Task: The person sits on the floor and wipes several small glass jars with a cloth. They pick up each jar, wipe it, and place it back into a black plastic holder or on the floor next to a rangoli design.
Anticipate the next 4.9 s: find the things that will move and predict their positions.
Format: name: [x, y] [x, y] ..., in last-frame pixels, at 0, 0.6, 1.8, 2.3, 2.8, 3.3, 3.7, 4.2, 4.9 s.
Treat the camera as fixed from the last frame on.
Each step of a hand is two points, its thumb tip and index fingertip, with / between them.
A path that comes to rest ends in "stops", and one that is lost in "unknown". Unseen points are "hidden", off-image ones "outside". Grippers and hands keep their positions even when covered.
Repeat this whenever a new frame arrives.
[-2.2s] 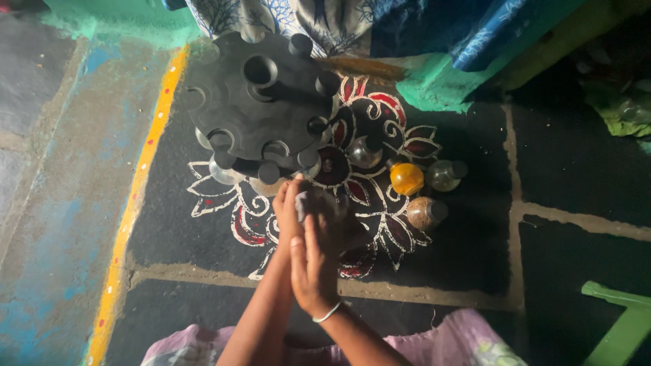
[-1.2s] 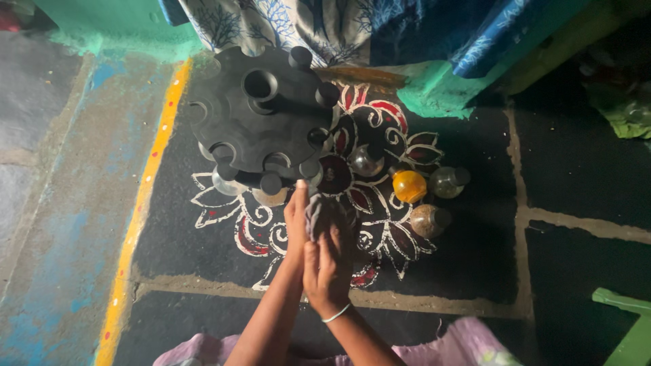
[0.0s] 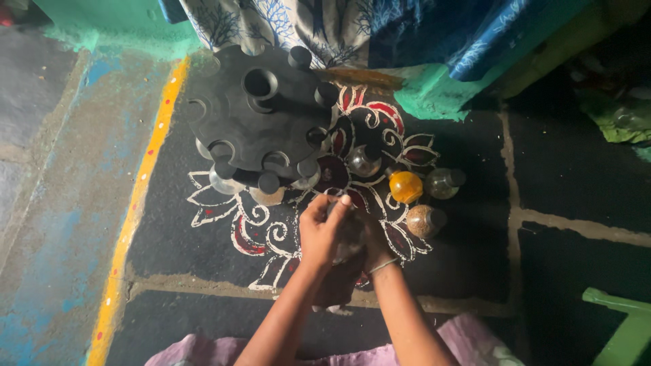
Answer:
grey-purple cloth: [340, 274] [327, 201] [381, 219] [337, 189] [329, 184] [344, 252] [345, 192] [353, 191] [323, 200]
round glass jar with black cap: [344, 229] [325, 210] [320, 206] [325, 209] [339, 216] [337, 209] [332, 218] [339, 223] [317, 223]
left hand: [347, 198]/[344, 207] [303, 181]/[323, 188] [307, 182]/[311, 183] [307, 185]/[317, 193] [328, 192]/[338, 194] [359, 205]/[341, 183] [345, 209]/[339, 190] [349, 217]/[350, 203] [325, 208]/[321, 196]
right hand: [357, 206]/[344, 207] [311, 235]/[317, 206] [365, 233]/[379, 219] [330, 222]/[336, 201] [353, 193]/[342, 185] [365, 211]/[349, 205] [332, 218]/[335, 202] [350, 212]/[345, 212] [329, 230]/[325, 214]

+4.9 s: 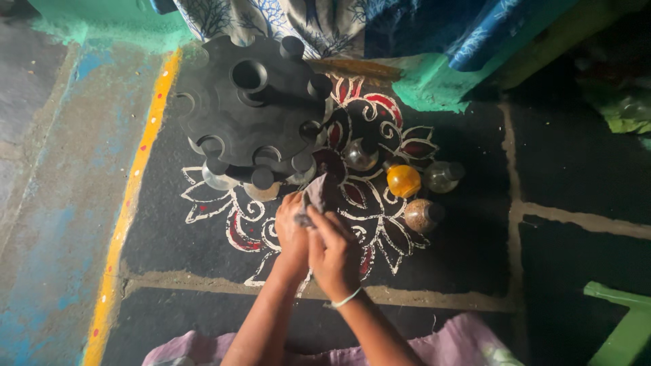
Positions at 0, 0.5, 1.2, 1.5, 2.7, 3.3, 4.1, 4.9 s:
grey-purple cloth: [313, 198] [326, 198] [325, 199] [349, 201] [350, 233] [350, 233] [350, 233] [380, 215]
round glass jar with black cap: [309, 222] [317, 218] [313, 219] [325, 212] [299, 162] [298, 159] [302, 153] [302, 153]
round glass jar with black cap: [360, 155] [360, 155] [360, 155] [360, 155] [360, 155] [360, 155] [338, 188] [331, 210]
left hand: [318, 206]/[313, 194] [323, 210]/[320, 196] [324, 205]/[319, 192] [339, 220]/[322, 190] [255, 142]/[254, 164] [262, 147]/[264, 163] [318, 189]/[314, 185] [315, 189]/[333, 190]
right hand: [321, 229]/[316, 212] [330, 214]/[330, 208] [331, 217]/[332, 210] [350, 204]/[351, 203] [271, 179]/[307, 141] [278, 171]/[316, 138] [343, 188]/[342, 166] [390, 200]/[382, 195]

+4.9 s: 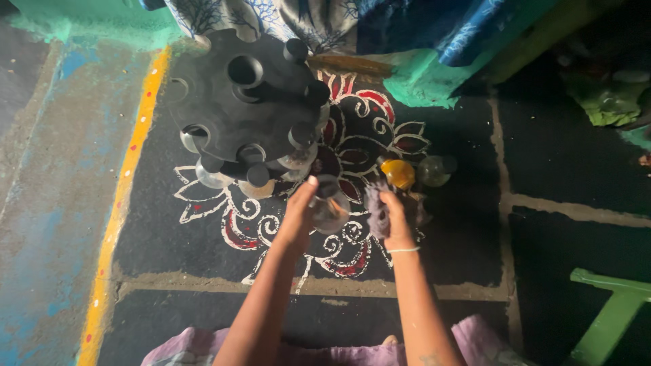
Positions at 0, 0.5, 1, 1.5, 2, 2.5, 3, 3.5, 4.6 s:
grey-purple cloth: [377, 210] [335, 193] [348, 199] [311, 206] [340, 183] [348, 185] [343, 186] [338, 194] [356, 191]
round glass jar with black cap: [329, 206] [332, 211] [324, 210] [324, 203] [331, 218] [338, 218] [333, 206] [338, 220] [334, 222]
left hand: [312, 185]/[330, 187] [324, 195]/[332, 201] [299, 192]/[312, 189] [308, 190]/[318, 189] [321, 201]/[329, 203] [325, 204]/[329, 203] [327, 191]/[325, 186] [331, 198]/[339, 199] [285, 198]/[317, 203]
right hand: [386, 196]/[378, 191] [352, 196]/[347, 189] [361, 193]/[352, 197] [306, 227]/[315, 204] [345, 183]/[337, 186] [358, 191]/[342, 186] [346, 202]/[345, 195] [349, 193]/[338, 184] [384, 197]/[355, 188]

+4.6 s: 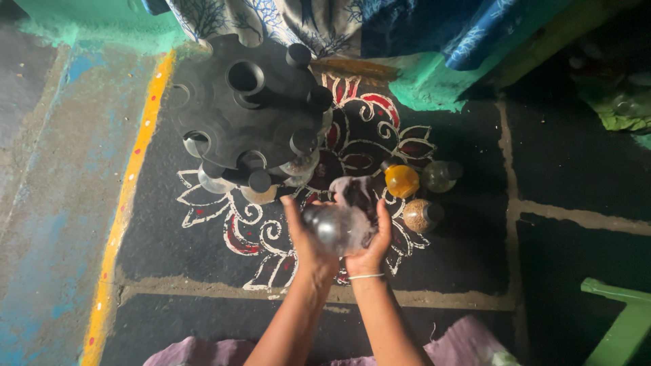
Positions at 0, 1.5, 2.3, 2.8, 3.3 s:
grey-purple cloth: [356, 197] [348, 216] [318, 211] [306, 221] [315, 204]
round glass jar with black cap: [335, 228] [331, 214] [321, 230] [317, 234] [320, 225]
left hand: [286, 203]/[318, 208] [311, 193]/[333, 196] [326, 220]/[322, 206] [325, 220]/[318, 203] [341, 234]/[317, 203]
right hand: [385, 202]/[356, 193] [359, 202]/[352, 195] [317, 234]/[320, 221] [306, 220]/[312, 211] [306, 196]/[321, 204]

